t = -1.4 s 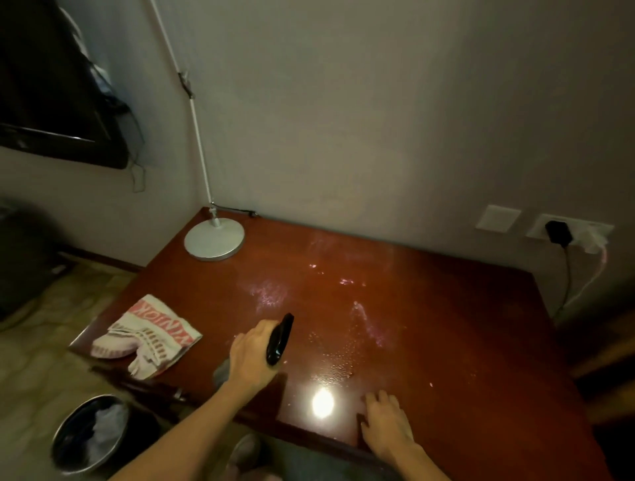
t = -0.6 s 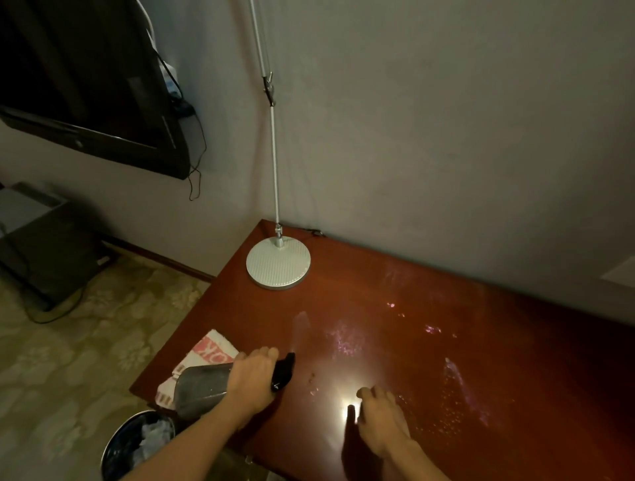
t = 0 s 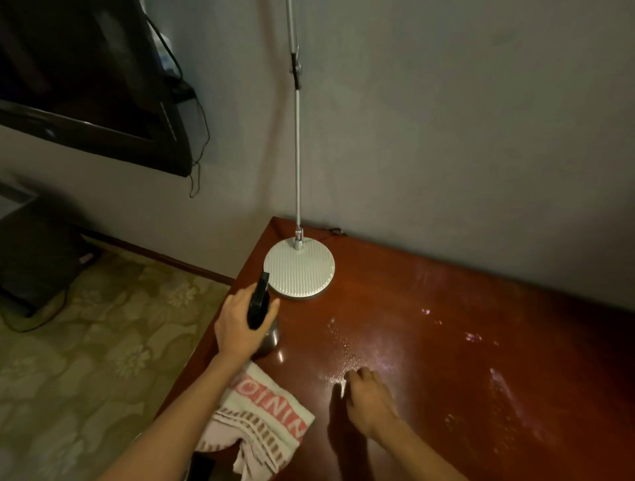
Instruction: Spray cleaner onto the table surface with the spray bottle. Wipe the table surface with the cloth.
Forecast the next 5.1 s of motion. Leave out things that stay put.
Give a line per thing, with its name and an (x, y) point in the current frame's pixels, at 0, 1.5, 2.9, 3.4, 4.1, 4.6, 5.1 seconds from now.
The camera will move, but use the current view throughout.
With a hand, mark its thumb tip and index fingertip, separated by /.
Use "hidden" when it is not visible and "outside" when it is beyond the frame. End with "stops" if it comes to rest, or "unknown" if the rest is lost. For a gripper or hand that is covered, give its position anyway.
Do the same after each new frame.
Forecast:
clear spray bottle with black trigger: (261, 322) (242, 322) stops
white cloth with pink lettering: (258, 420) (258, 414) outside outside outside outside outside
left hand: (277, 301)/(265, 295) (227, 461)/(245, 422) outside outside outside outside outside
right hand: (352, 392)/(349, 373) (266, 446)/(260, 403) outside outside outside outside outside

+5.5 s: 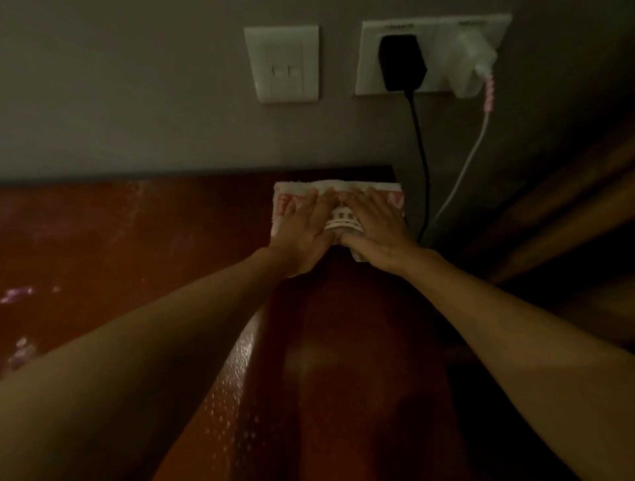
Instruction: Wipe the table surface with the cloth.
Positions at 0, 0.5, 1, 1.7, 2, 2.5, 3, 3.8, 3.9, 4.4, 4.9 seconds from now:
white cloth with pink lettering: (339, 216) (367, 364) outside outside outside outside outside (251, 228) (254, 213) (238, 193) (152, 234)
left hand: (338, 226)/(334, 192) (369, 395)/(363, 322) outside outside outside outside outside (259, 251)/(246, 193) (260, 234)/(249, 180) (234, 217)/(238, 166) (157, 265)/(152, 200)
right hand: (332, 230)/(343, 191) (373, 404)/(363, 325) outside outside outside outside outside (243, 235)/(259, 191) (250, 223)/(261, 178) (234, 206)/(245, 165) (151, 247)/(157, 203)

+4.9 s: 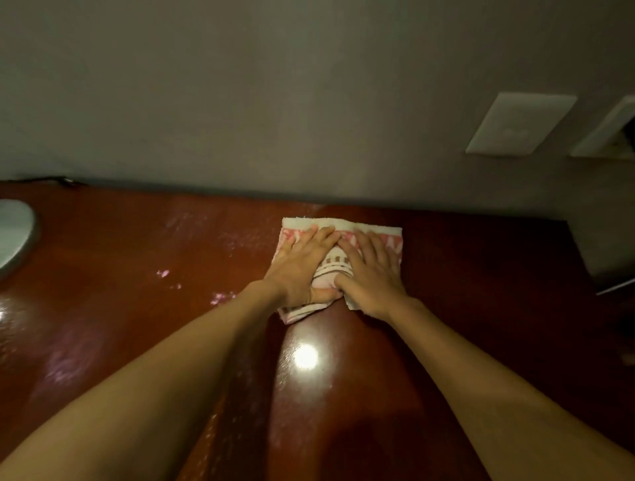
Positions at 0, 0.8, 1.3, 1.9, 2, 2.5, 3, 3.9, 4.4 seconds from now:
white cloth with pink lettering: (335, 262) outside outside outside outside outside (234, 360) (289, 220) (197, 217)
left hand: (339, 292)/(338, 230) outside outside outside outside outside (234, 393)/(240, 324) (290, 234)/(293, 190) (197, 231)/(199, 188)
right hand: (336, 274)/(340, 232) outside outside outside outside outside (224, 381)/(242, 320) (283, 225)/(297, 194) (194, 222)/(203, 190)

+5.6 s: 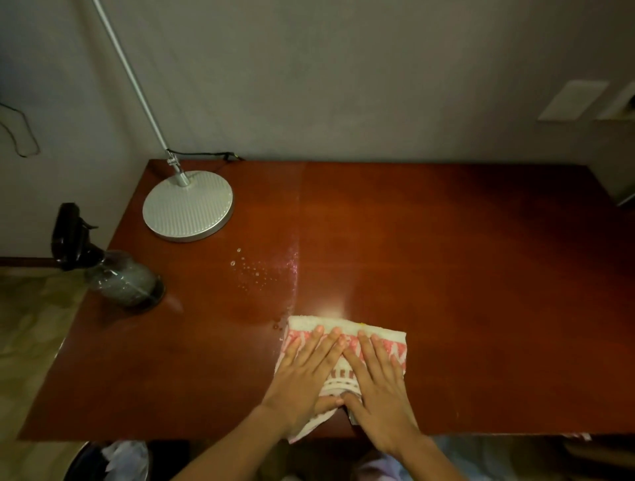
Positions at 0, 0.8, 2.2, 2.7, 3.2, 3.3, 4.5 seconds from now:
white cloth with pink lettering: (341, 372) (267, 405) (344, 399) (265, 393) (278, 289) (281, 268) (294, 275)
left hand: (345, 398)/(333, 346) (269, 449)/(261, 381) (337, 460)/(329, 386) (259, 435)/(247, 366) (276, 299)/(268, 256) (279, 275)/(272, 236) (296, 280)/(287, 238)
right hand: (341, 389)/(347, 341) (263, 446)/(275, 382) (337, 432)/(353, 390) (246, 421)/(251, 357) (262, 284)/(273, 249) (266, 256)/(277, 227) (288, 271)/(293, 239)

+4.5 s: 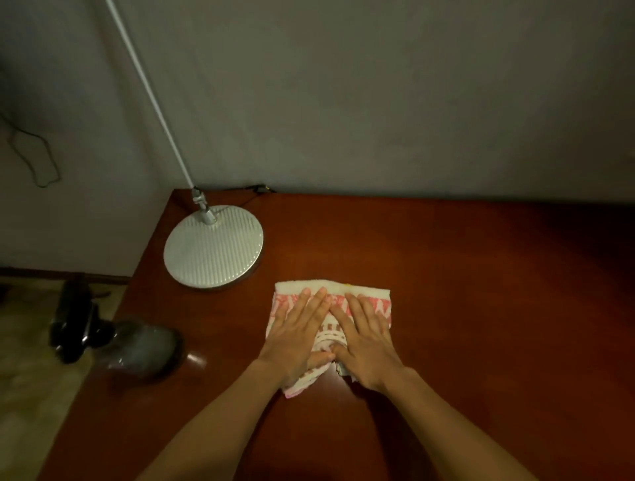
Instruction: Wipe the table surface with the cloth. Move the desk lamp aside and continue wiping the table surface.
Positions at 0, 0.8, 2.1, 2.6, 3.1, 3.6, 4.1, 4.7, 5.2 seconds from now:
clear spray bottle with black trigger: (121, 342) (121, 342) (126, 338) (284, 286) (448, 308) (458, 334) (453, 326) stops
white cloth with pink lettering: (329, 329) outside outside outside outside outside outside hidden hidden
left hand: (340, 353)/(327, 295) outside (79, 324)/(78, 327) (268, 254)/(258, 264) (471, 281)/(458, 282) (490, 327)/(485, 310) (309, 292)/(300, 281) (109, 121)/(107, 134) (164, 83)/(156, 105)
right hand: (329, 338)/(335, 296) outside (105, 351)/(105, 329) (278, 284)/(279, 253) (472, 306)/(470, 269) (490, 362)/(481, 330) (339, 344)/(339, 317) (212, 173)/(219, 166) (167, 135)/(180, 137)

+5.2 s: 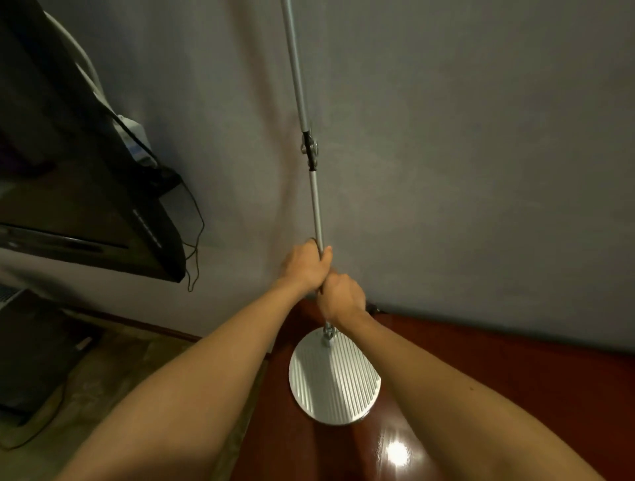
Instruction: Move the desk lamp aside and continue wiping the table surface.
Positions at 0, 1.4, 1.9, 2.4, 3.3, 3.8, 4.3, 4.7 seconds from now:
white cloth with pink lettering: hidden hidden hidden hidden outside outside outside (365, 350)
silver desk lamp with round base: (334, 376) (482, 411) (526, 433) stops
left hand: (329, 246)/(315, 258) (525, 280)/(505, 273) (572, 297)/(545, 290) (506, 340)/(483, 329) outside outside outside (361, 356)/(362, 326)
right hand: (321, 284)/(326, 281) (502, 330)/(507, 337) (550, 345)/(549, 352) (570, 359)/(565, 352) outside outside outside (370, 355)/(376, 325)

